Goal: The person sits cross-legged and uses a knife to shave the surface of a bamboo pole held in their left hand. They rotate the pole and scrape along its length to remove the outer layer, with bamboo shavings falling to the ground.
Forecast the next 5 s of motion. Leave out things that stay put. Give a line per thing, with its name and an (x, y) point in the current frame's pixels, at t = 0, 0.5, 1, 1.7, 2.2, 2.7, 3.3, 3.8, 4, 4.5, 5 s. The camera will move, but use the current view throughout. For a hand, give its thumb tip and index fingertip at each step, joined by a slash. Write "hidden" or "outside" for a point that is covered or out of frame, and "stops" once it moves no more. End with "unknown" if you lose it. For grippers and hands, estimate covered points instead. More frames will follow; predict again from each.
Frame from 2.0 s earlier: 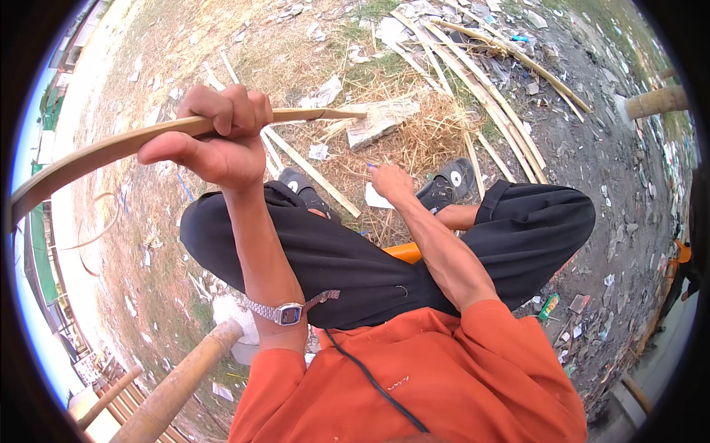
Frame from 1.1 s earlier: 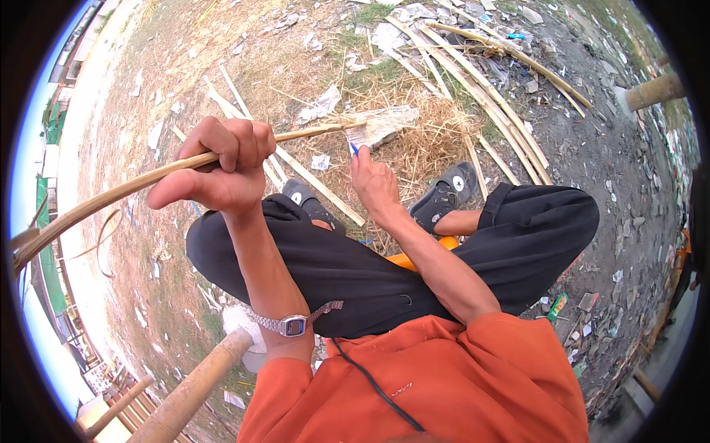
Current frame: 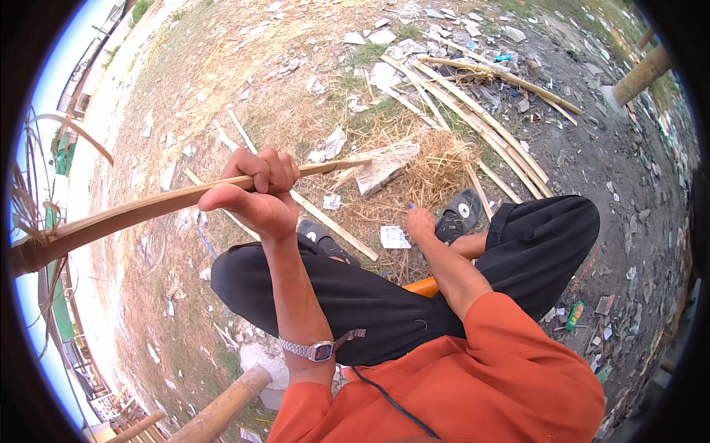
long split bamboo pole: (216, 187) (221, 179) (206, 178) (206, 180) (205, 178) (208, 180) (201, 178) (191, 187) (190, 195) (207, 176) (215, 178)
blue-handled knife: (410, 206) (359, 174) (374, 170) (410, 203) (358, 165) (361, 165) (362, 168) (391, 183) (367, 162) (372, 164) (377, 166)
left hand: (187, 205)/(254, 178) (177, 209)/(244, 180) (157, 210)/(222, 183) (164, 208)/(223, 186) (159, 212)/(222, 185) (159, 204)/(221, 180) (156, 209)/(218, 184) (152, 220)/(215, 186) (149, 236)/(211, 198) (161, 210)/(225, 182) (164, 208)/(231, 181)
right hand: (407, 203)/(412, 204) (362, 182)/(370, 181) (374, 178)/(379, 181) (409, 199)/(414, 200) (360, 175)/(366, 174) (372, 177)/(373, 176) (365, 173)/(371, 175) (391, 186)/(397, 189) (370, 167)/(373, 174) (373, 166)/(380, 175) (376, 166)/(384, 173)

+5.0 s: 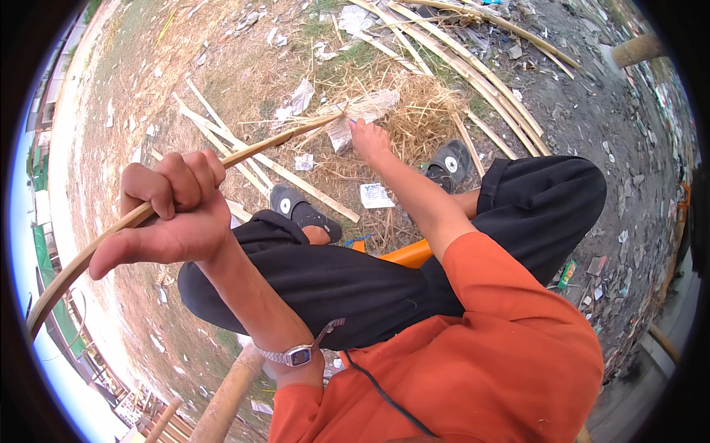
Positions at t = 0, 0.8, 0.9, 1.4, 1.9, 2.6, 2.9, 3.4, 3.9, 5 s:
long split bamboo pole: (136, 216) (124, 215) (130, 217) (127, 215) (145, 205) (122, 214) (130, 213) (129, 219) (119, 216) (127, 219)
blue-handled knife: (353, 123) (324, 127) (331, 126) (336, 126) (347, 115) (361, 105) (342, 119) (353, 118) (354, 110) (361, 139)
left hand: (95, 279)/(158, 209) (82, 267)/(143, 215) (89, 271)/(149, 214) (90, 269)/(151, 206) (99, 265)/(168, 193) (90, 273)/(144, 209) (92, 271)/(152, 203) (93, 278)/(148, 211) (86, 264)/(140, 212) (91, 271)/(146, 217)
right hand: (352, 124)/(361, 130) (328, 128)/(335, 130) (331, 131)/(338, 131) (343, 128)/(349, 128) (355, 125)/(354, 122) (358, 108)/(360, 117) (346, 124)/(353, 126) (356, 127)/(357, 124) (349, 113)/(352, 123) (362, 144)/(368, 148)

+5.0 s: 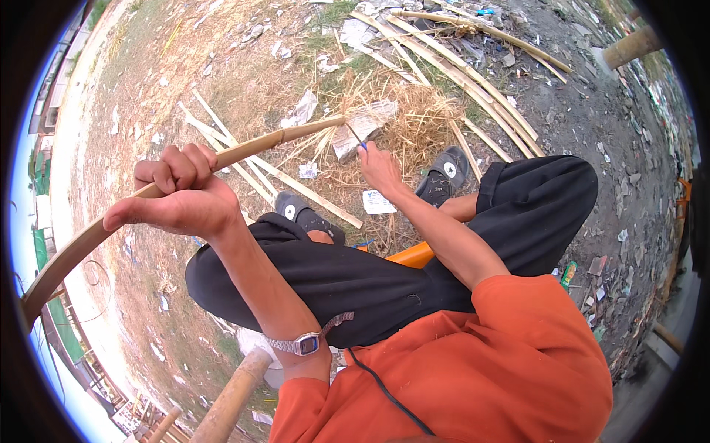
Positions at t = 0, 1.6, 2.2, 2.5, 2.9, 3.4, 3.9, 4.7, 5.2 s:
long split bamboo pole: (148, 193) (146, 186) (154, 185) (151, 181) (150, 186) (150, 181) (135, 181) (138, 186) (140, 177)
blue-handled knife: (364, 145) (364, 133) (339, 140) (331, 129) (321, 128) (387, 155) (344, 142) (349, 138) (368, 150)
left hand: (105, 236)/(164, 195) (102, 236)/(164, 189) (107, 234)/(176, 182) (108, 236)/(174, 182) (104, 226)/(171, 180) (109, 224)/(174, 178) (92, 209)/(155, 184) (96, 217)/(158, 190) (96, 213)/(160, 183)
right hand: (364, 149)/(370, 154) (359, 136)/(364, 144) (340, 146)/(346, 148) (333, 140)/(341, 141) (329, 133)/(336, 134) (377, 155)/(384, 155) (343, 149)/(352, 149) (347, 139)/(355, 139) (366, 146)/(372, 145)

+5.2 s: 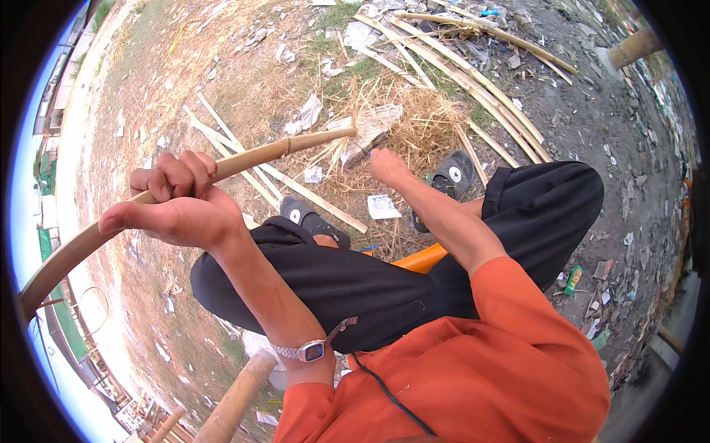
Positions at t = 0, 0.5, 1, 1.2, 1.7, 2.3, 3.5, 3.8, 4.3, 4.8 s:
blue-handled knife: (371, 156) (355, 145) (361, 144) (344, 138) (386, 150) (373, 144) (330, 134) (334, 136) (404, 168) (365, 149)
left hand: (102, 237)/(162, 203) (102, 249)/(164, 202) (102, 244)/(164, 202) (102, 248)/(163, 206) (105, 246)/(167, 207) (108, 248)/(172, 205) (106, 244)/(170, 200) (103, 248)/(166, 206) (108, 251)/(170, 208) (101, 247)/(165, 200)
right hand: (369, 152)/(375, 151) (355, 148)/(362, 148) (360, 147)/(368, 148) (355, 152)/(356, 147) (389, 158)/(392, 156) (377, 153)/(380, 149) (341, 147)/(342, 145) (341, 144)/(346, 143) (403, 173)/(407, 168) (365, 154)/(372, 152)

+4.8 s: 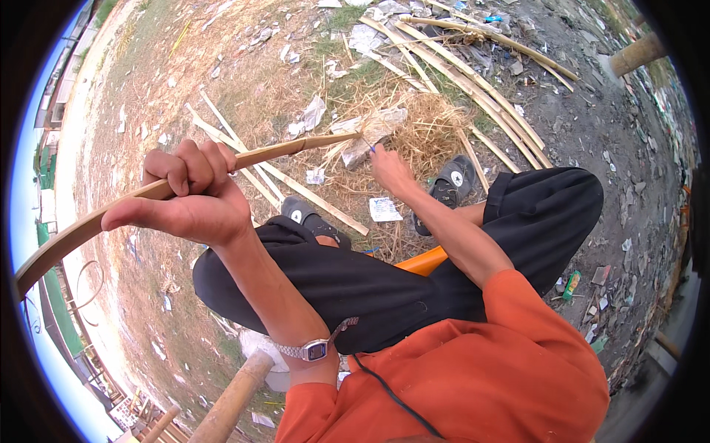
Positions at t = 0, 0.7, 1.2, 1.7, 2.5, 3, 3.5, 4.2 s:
long split bamboo pole: (155, 190) (154, 185) (155, 198) (154, 196) (148, 192) (161, 188) (166, 190) (172, 183)
blue-handled knife: (373, 150) (361, 140) (350, 142) (375, 137) (373, 141) (375, 131) (341, 139) (371, 144)
left hand: (104, 231)/(174, 186) (102, 224)/(175, 188) (109, 236)/(176, 201) (108, 243)/(176, 194) (103, 242)/(171, 190) (112, 232)/(183, 186) (120, 233)/(192, 187) (127, 228)/(203, 180)
right hand: (372, 154)/(379, 152) (366, 146)/(369, 146) (356, 151)/(361, 147) (373, 140)/(377, 145) (378, 147)/(380, 146) (371, 134)/(374, 141) (345, 149)/(354, 151) (370, 145)/(378, 146)

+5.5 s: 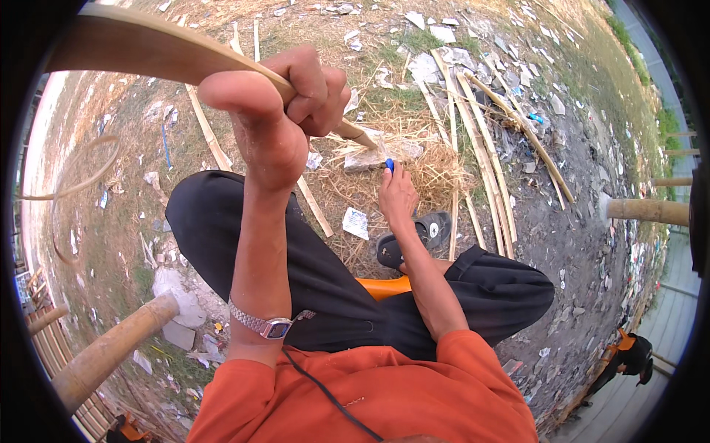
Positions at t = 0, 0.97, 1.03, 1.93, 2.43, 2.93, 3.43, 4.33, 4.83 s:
long split bamboo pole: (250, 69) (243, 92) (243, 92) (240, 94) (244, 99) (243, 96) (240, 104) (245, 98) (247, 101)
blue-handled knife: (389, 165) (379, 148) (380, 146) (382, 151) (396, 162) (375, 159) (377, 153) (377, 163) (382, 157)
left hand: (175, 122)/(292, 112) (149, 128)/(264, 112) (151, 119)/(261, 108) (153, 112)/(258, 111) (152, 122)/(262, 117) (154, 117)/(261, 114) (152, 129)/(259, 124) (150, 128)/(270, 118) (157, 131)/(270, 121)
right hand: (388, 172)/(395, 169) (380, 158)/(383, 164) (381, 153)/(384, 160) (375, 171)/(378, 173) (393, 169)/(395, 175) (376, 167)/(377, 171) (374, 164)/(377, 169) (373, 167)/(378, 172) (381, 162)/(384, 167)

